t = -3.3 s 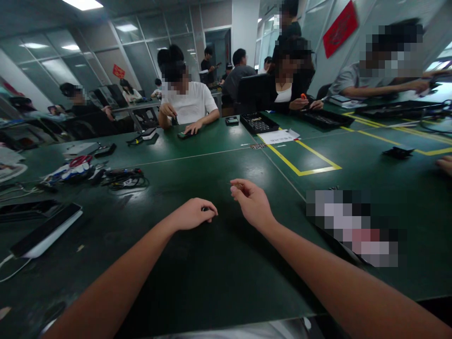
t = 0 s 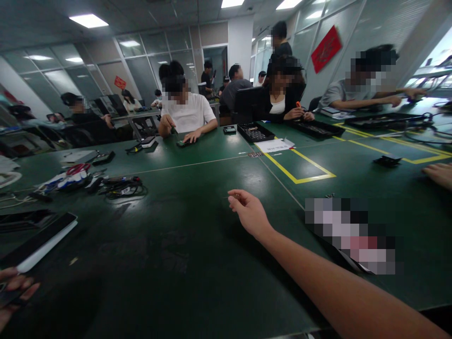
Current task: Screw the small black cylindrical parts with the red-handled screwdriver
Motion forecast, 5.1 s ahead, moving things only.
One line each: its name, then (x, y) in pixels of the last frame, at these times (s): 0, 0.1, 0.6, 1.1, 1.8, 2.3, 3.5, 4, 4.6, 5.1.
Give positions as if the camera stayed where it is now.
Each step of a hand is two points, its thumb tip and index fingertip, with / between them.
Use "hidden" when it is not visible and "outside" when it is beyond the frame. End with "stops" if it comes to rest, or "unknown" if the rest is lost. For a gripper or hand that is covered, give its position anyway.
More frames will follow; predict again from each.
red-handled screwdriver: hidden hidden hidden (229, 191) (223, 192) hidden (232, 197) (231, 197) (233, 194) (238, 193)
right hand: (229, 197)/(226, 194) (229, 197)/(226, 194) (229, 198)/(226, 194) (218, 212)/(222, 188) (217, 216)/(226, 182) (229, 198)/(228, 191) (236, 194)/(236, 191) (237, 194)/(233, 191) (240, 185)/(237, 190) (245, 183)/(241, 188)

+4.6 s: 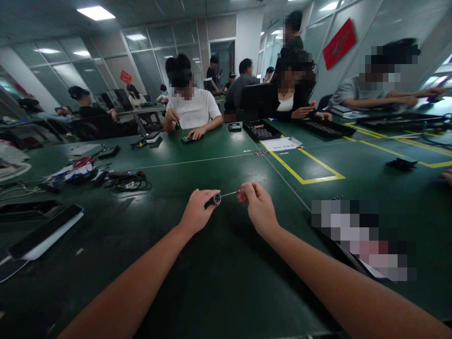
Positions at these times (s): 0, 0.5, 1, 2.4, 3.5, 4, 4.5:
small black cylindrical part with silver rim: (214, 200) (212, 197) (223, 203) (172, 192) hidden hidden (29, 265)
red-handled screwdriver: (238, 192) (243, 191) (251, 182) (250, 185) (241, 187) hidden hidden
left hand: (215, 202)/(220, 192) (215, 201)/(216, 191) (225, 206)/(229, 197) (184, 190)/(183, 190) unknown
right hand: (246, 183)/(242, 189) (250, 181)/(246, 186) (248, 184)/(247, 176) (244, 188)/(242, 186) (240, 190)/(238, 190) stops

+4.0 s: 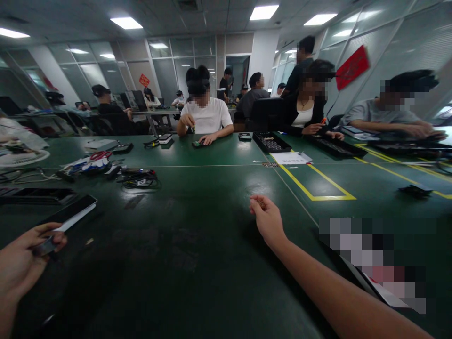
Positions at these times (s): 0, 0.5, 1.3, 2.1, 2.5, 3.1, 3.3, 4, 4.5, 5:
small black cylindrical part with silver rim: hidden (47, 247) (58, 242) (228, 204) stops
red-handled screwdriver: hidden hidden hidden (258, 204) (254, 200) (249, 203) (246, 204) (250, 206) (250, 207) (257, 203)
right hand: (250, 199)/(249, 199) (250, 199)/(248, 199) (249, 200)/(248, 199) (253, 197)/(256, 208) (259, 198)/(257, 194) (252, 204)/(249, 201) (252, 205)/(244, 207) (256, 201)/(250, 201) (256, 201)/(253, 199) (268, 191)/(262, 199)

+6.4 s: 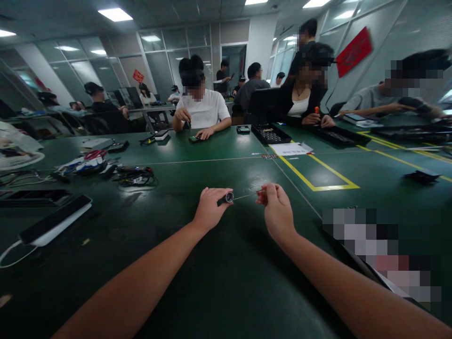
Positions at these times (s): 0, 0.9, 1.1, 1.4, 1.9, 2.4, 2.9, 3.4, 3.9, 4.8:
small black cylindrical part with silver rim: (227, 198) (227, 197) (227, 198) (227, 198) (226, 197) (226, 197) (226, 198) (226, 197) (218, 186) (232, 198)
left hand: (231, 202)/(233, 191) (232, 202)/(234, 192) (232, 202)/(233, 191) (232, 203)/(233, 192) (231, 203)/(232, 191) (231, 203)/(232, 191) (232, 204)/(231, 192) (232, 203)/(230, 191) (223, 188)/(223, 179) (236, 201)/(237, 202)
right hand: (269, 183)/(262, 189) (256, 190)/(252, 191) (257, 188)/(253, 190) (257, 188)/(253, 191) (263, 188)/(257, 190) (262, 187)/(258, 191) (265, 186)/(260, 189) (268, 185)/(263, 189) (270, 188)/(262, 189) (271, 188)/(263, 189)

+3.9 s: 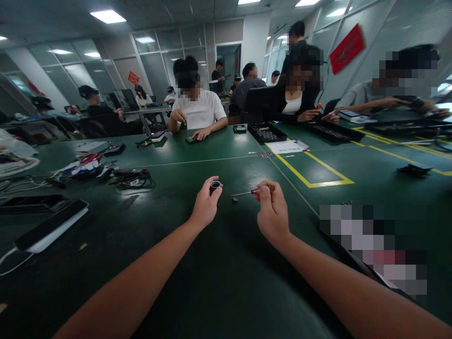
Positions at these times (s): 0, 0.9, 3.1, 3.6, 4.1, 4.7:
small black cylindrical part with silver rim: (215, 186) (229, 197) hidden hidden (68, 250) (200, 195)
red-handled screwdriver: (252, 192) (254, 193) (246, 196) (246, 196) (248, 203) (245, 203)
left hand: (220, 188)/(220, 179) (233, 201)/(234, 201) unknown
right hand: (264, 186)/(258, 188) (265, 187)/(258, 188) (254, 188)/(249, 191) (253, 187)/(248, 192) (249, 185)/(250, 196) (243, 187)/(243, 196)

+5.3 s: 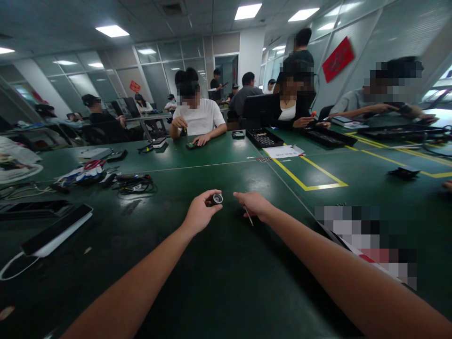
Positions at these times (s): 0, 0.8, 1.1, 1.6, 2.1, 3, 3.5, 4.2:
small black cylindrical part with silver rim: (215, 199) (214, 199) (216, 200) (219, 201) (218, 202) (220, 206) stops
red-handled screwdriver: (246, 211) (260, 221) (261, 224) (239, 228) (244, 196) (239, 202) (242, 200) (242, 203)
right hand: (231, 193)/(239, 203) (236, 233)/(246, 225) (236, 236)/(248, 227) (217, 212)/(229, 224) (247, 187)/(244, 190) (239, 200)/(237, 199) (243, 195)/(242, 197) (247, 192)/(242, 198)

